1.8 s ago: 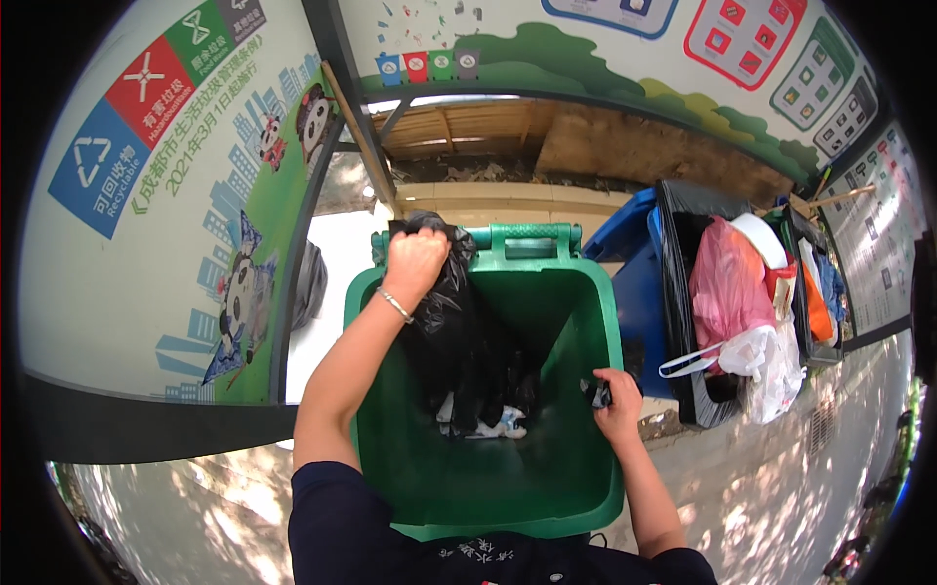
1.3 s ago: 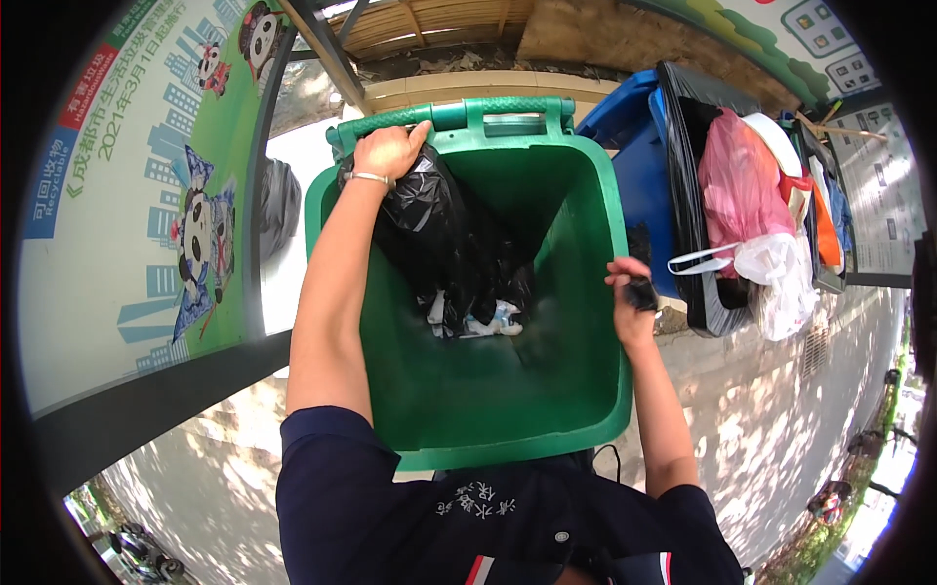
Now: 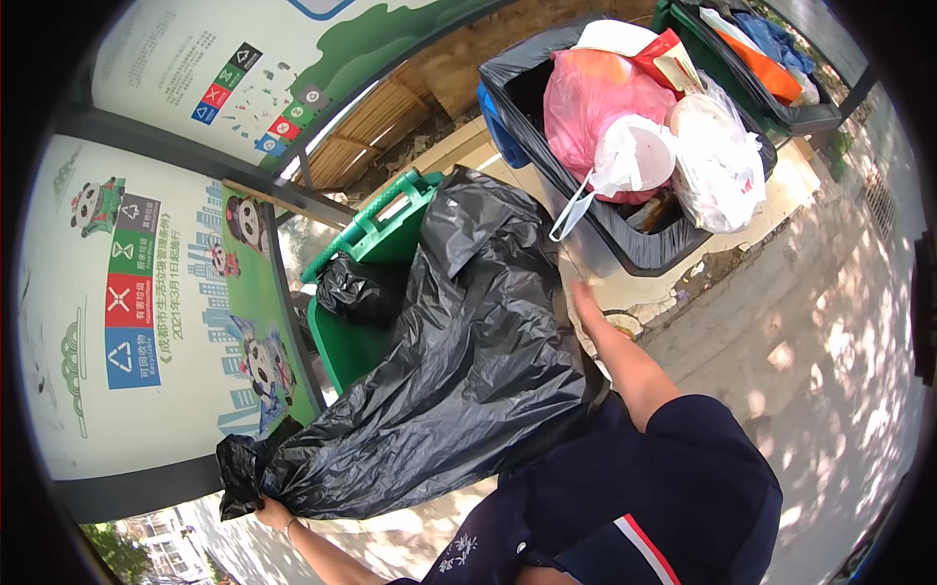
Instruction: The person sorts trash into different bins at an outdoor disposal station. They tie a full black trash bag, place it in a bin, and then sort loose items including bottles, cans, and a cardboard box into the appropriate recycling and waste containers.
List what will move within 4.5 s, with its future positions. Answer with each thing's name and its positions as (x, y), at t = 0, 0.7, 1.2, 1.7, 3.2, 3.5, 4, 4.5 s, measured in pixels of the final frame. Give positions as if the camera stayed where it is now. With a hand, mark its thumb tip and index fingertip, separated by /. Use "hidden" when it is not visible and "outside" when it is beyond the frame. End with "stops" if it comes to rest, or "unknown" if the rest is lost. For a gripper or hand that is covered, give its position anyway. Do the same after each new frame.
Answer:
large black bin liner: (454, 366) (466, 359) (494, 395) (410, 375) (467, 392) (438, 415) (433, 418) (425, 404)
left hand: (259, 497)/(259, 506) (298, 408)/(296, 411) (496, 358)/(486, 356) (374, 477)/(367, 472) (330, 464)/(338, 460) (330, 471)/(316, 470) (370, 432)/(369, 427) (366, 435)/(350, 409)
right hand: (576, 281)/(570, 288) (518, 202)/(505, 207) (472, 350)/(472, 349) (475, 216)/(467, 219) (680, 274)/(681, 281) (604, 345)/(608, 331) (524, 336)/(527, 330) (487, 295)/(469, 254)

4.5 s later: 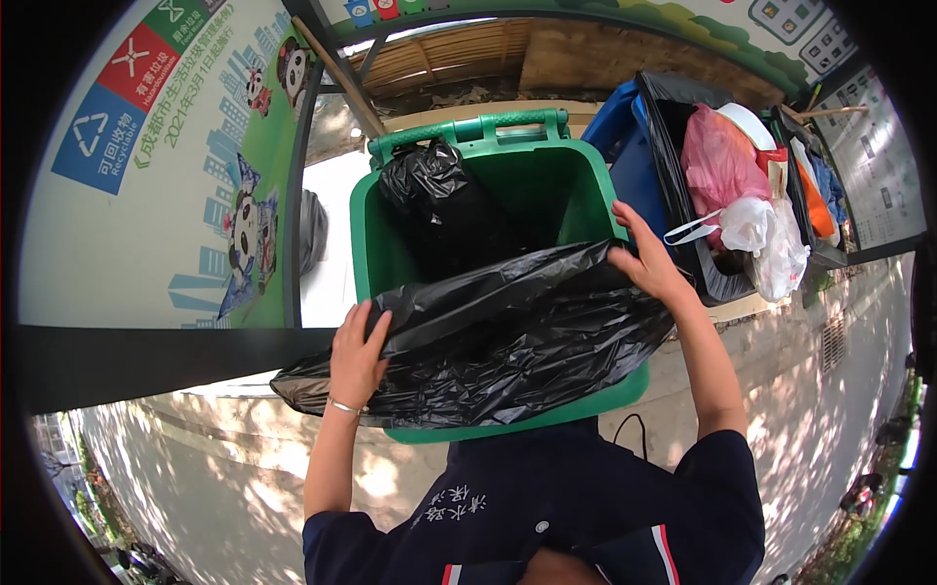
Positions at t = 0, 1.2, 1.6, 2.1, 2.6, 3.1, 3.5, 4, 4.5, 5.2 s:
large black bin liner: (498, 339) (474, 223) (478, 218) (511, 263) (512, 282) (498, 297) (506, 295) (528, 299) (532, 307) (537, 306)
left hand: (378, 354)/(380, 314) (362, 174)/(364, 175) (341, 254)/(336, 252) (331, 375)/(334, 355) (381, 363)/(398, 352) (367, 347)/(397, 351) (374, 354)/(395, 355) (454, 375)/(467, 388) (430, 383)/(436, 389) (446, 391)/(450, 397)
right hand: (612, 256)/(615, 213) (582, 139)/(582, 139) (620, 188)/(628, 187) (668, 337)/(653, 333) (614, 353)/(600, 347) (514, 431)/(503, 419) (517, 409)/(514, 394) (505, 420)/(498, 413) (507, 415)/(497, 402) (523, 429)/(509, 414)

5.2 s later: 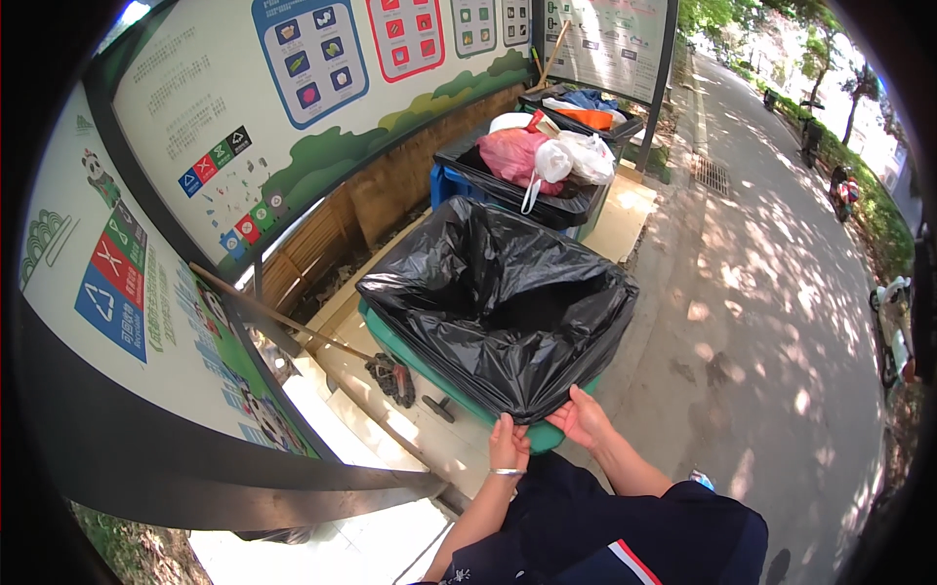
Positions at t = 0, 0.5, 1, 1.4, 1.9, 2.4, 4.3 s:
large black bin liner: (498, 307) (506, 315) (508, 323) (491, 327) (493, 326) (485, 302) (444, 301)
green wheelie bin: (490, 329) (490, 329) (490, 329) (490, 329) (490, 341) (483, 328) (434, 352)
blue wheelie bin with black liner: (524, 183) (524, 183) (524, 183) (524, 183) (524, 183) (524, 183) (565, 204)
left hand: (502, 416)/(509, 419) (484, 423)/(502, 428) (481, 434)/(497, 442) (491, 433)/(504, 446) (493, 445)/(502, 436) (502, 448)/(477, 457) (578, 280)/(574, 287)
right hand: (572, 387)/(554, 390) (581, 410)/(561, 418) (578, 428)/(561, 442) (576, 425)/(560, 434) (575, 418)/(557, 424) (605, 281)/(602, 278) (627, 205)/(617, 208)

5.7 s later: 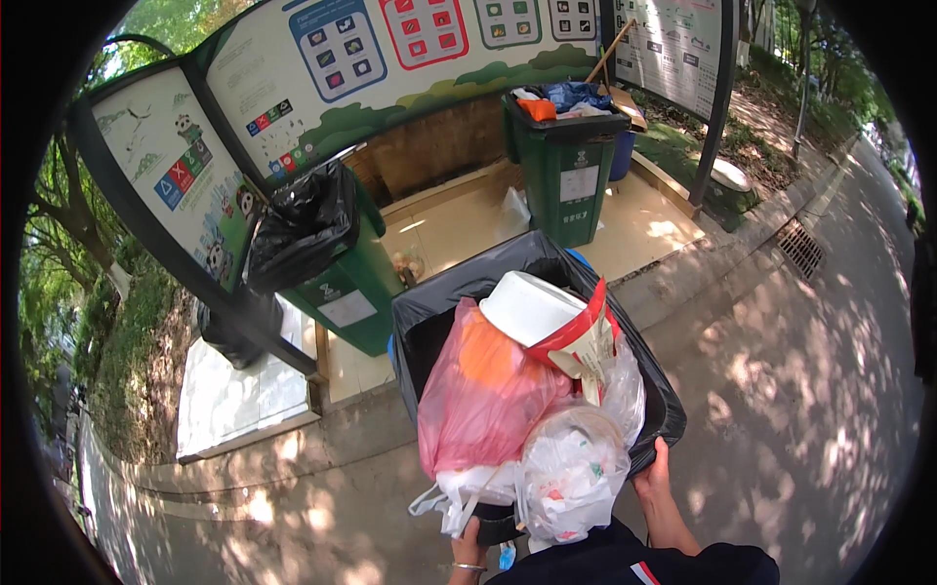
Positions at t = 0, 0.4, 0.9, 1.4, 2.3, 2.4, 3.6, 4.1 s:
blue wheelie bin with black liner: (527, 388) (551, 458) (553, 434) stops
pink plastic bag: (480, 392) (480, 392) (480, 392) (506, 414) (533, 442) (534, 441) (548, 419) (570, 436)
white paper tub: (530, 309) (530, 309) (530, 309) (530, 309) (537, 392) (579, 396) stops
left hand: (473, 519)/(470, 509) (483, 582)/(479, 570) (412, 542)/(377, 524) (501, 527)/(498, 465) (557, 525)/(562, 494) (558, 523)/(563, 493) (492, 511)/(468, 494) (559, 536)/(559, 517)
right hand: (661, 436)/(642, 428) (674, 518)/(660, 506) (652, 522)/(661, 510) (583, 537)/(576, 495) (570, 477)/(526, 446) (536, 467)/(480, 436) (604, 479)/(585, 442) (614, 473)/(609, 453)

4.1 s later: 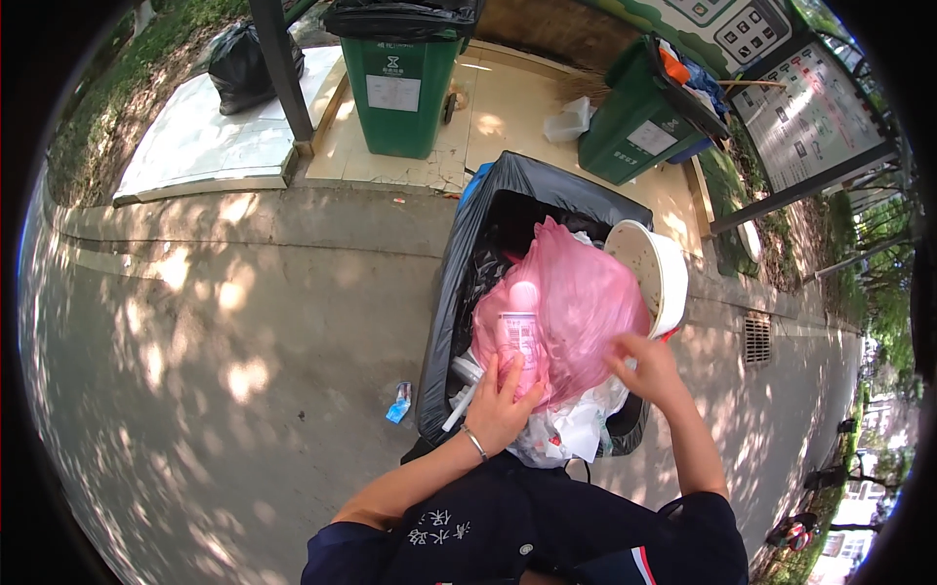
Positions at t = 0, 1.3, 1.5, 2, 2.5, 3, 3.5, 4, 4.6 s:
pink plastic bag: (564, 314) (582, 338) (573, 348) (556, 343) (530, 330) (556, 331) (552, 322) (545, 323) (545, 323)
white bottle with yellow label: hidden (541, 316) (541, 316) (541, 316) (541, 316) (541, 316) (493, 304) (499, 307) (439, 281)
white bottle with blue label: (518, 339) (561, 394) (561, 394) (561, 394) (561, 394) (537, 379) (513, 368) (587, 388) (627, 353)
left hand: (526, 401)/(542, 380) (553, 364)/(528, 349) (532, 351)/(513, 352) (503, 347)/(488, 351) (434, 332)/(431, 340) (511, 378)/(496, 352) (468, 338)/(459, 308) (478, 320)/(499, 298) (399, 304)/(378, 280)
right hand: (610, 364)/(614, 344) (575, 373)/(587, 343) (580, 352)/(582, 341) (585, 295)/(586, 290) (573, 298)/(575, 269) (522, 395)/(536, 370) (495, 369)/(523, 328) (550, 407)/(581, 356) (590, 370)/(629, 340)

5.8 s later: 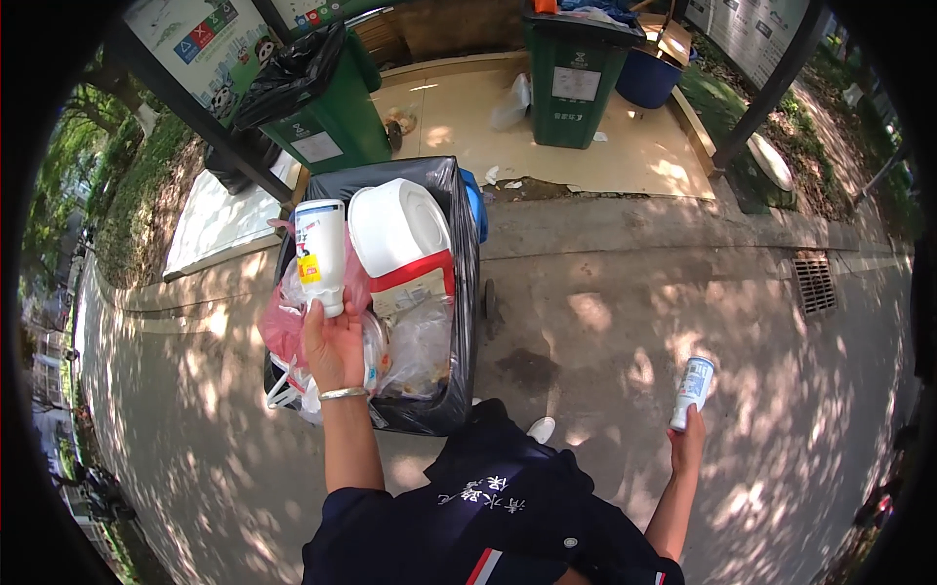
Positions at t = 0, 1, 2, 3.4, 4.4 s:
blue wheelie bin with black liner: (381, 292) (381, 292) (381, 292) (381, 292) (415, 294)
pink plastic bag: (300, 314) (300, 314) (300, 314) (335, 303) (347, 293)
white bottle with yellow label: (321, 253) (574, 79) outside hidden hidden
white bottle with blue label: (691, 392) (648, 114) (609, 2) hidden hidden
left hand: (314, 303)/(320, 286) (560, 121)/(555, 128) (576, 256)/(563, 258) (383, 317)/(372, 307) (410, 472)/(380, 474)
right hand: (693, 404)/(682, 402) (656, 165)/(660, 173) (554, 139)/(538, 124) (348, 193)/(323, 187) (480, 151)/(476, 148)

